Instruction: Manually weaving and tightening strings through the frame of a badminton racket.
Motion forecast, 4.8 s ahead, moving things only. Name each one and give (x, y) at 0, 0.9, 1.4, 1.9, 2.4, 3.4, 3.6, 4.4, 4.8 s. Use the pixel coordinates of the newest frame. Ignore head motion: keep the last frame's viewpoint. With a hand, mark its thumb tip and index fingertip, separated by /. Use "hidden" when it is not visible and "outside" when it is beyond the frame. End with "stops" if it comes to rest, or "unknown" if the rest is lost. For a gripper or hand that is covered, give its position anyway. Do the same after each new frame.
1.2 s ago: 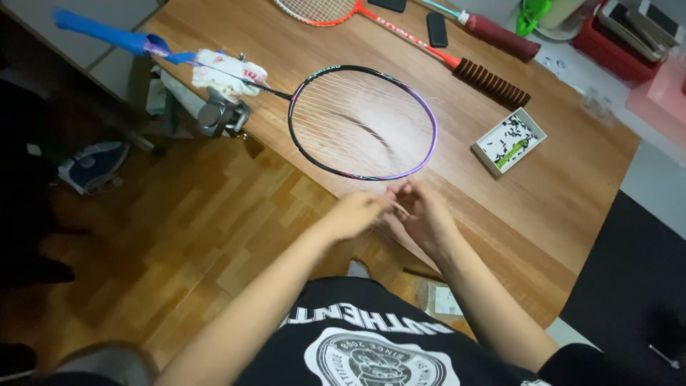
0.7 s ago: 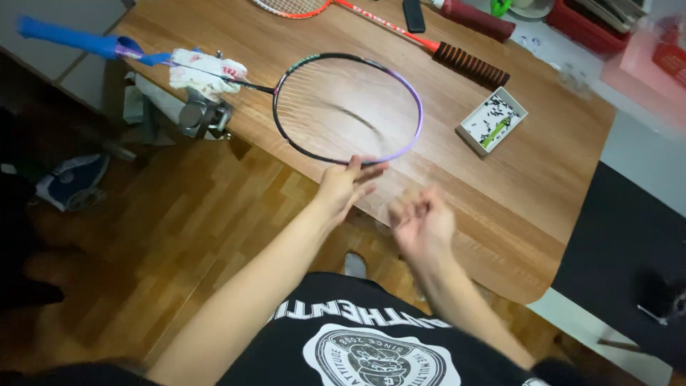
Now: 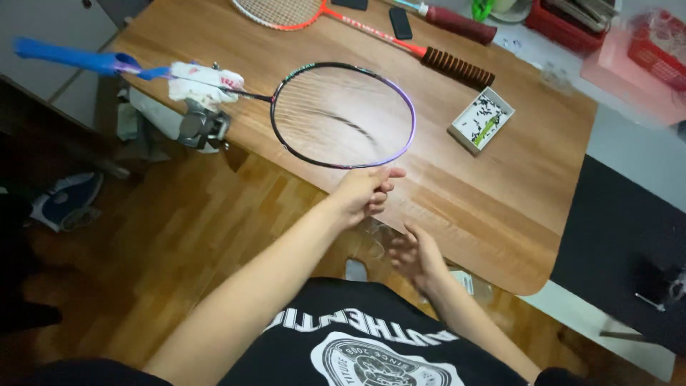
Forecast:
thin white racket string: (384, 227) (393, 233) (395, 191) (398, 146) (406, 110) (405, 88) (402, 86) (404, 72) (405, 34)
left hand: (384, 165)/(395, 171) (365, 159)/(383, 169) (363, 160)/(376, 175) (249, 66)/(255, 61) (306, 49)/(307, 43) (309, 55)/(312, 54) (308, 55)/(311, 52) (411, 56)/(409, 42) outside
right hand: (405, 218)/(395, 228) (427, 217)/(432, 229) (424, 299)/(422, 304) (398, 134)/(397, 151) (405, 85)/(416, 81) (406, 66)/(410, 69) (403, 64)/(410, 71) (419, 23)/(420, 43) (412, 42)/(409, 52)

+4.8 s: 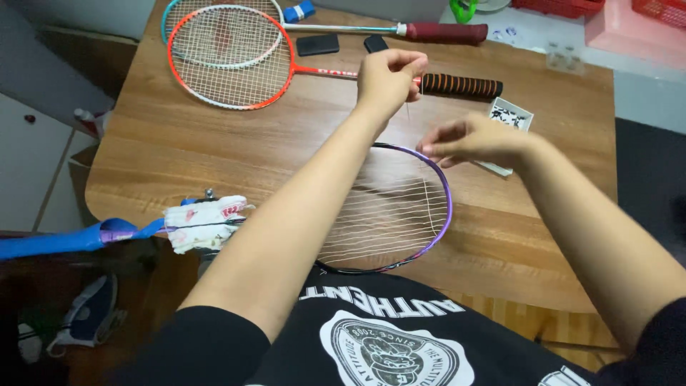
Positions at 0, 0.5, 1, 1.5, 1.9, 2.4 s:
thin white racket string: (414, 123) (425, 126) (436, 131) (432, 121) (417, 138) (439, 113)
left hand: (424, 67)/(425, 67) (425, 101)/(423, 104) (442, 137)/(429, 120) (434, 23)/(435, 25) (363, 64)/(371, 59) (438, 141)/(427, 132)
right hand: (429, 138)/(424, 142) (456, 67)/(452, 69) (462, 57)/(462, 61) (499, 4)/(506, 5) (418, 122)/(421, 139) (447, 54)/(462, 64)

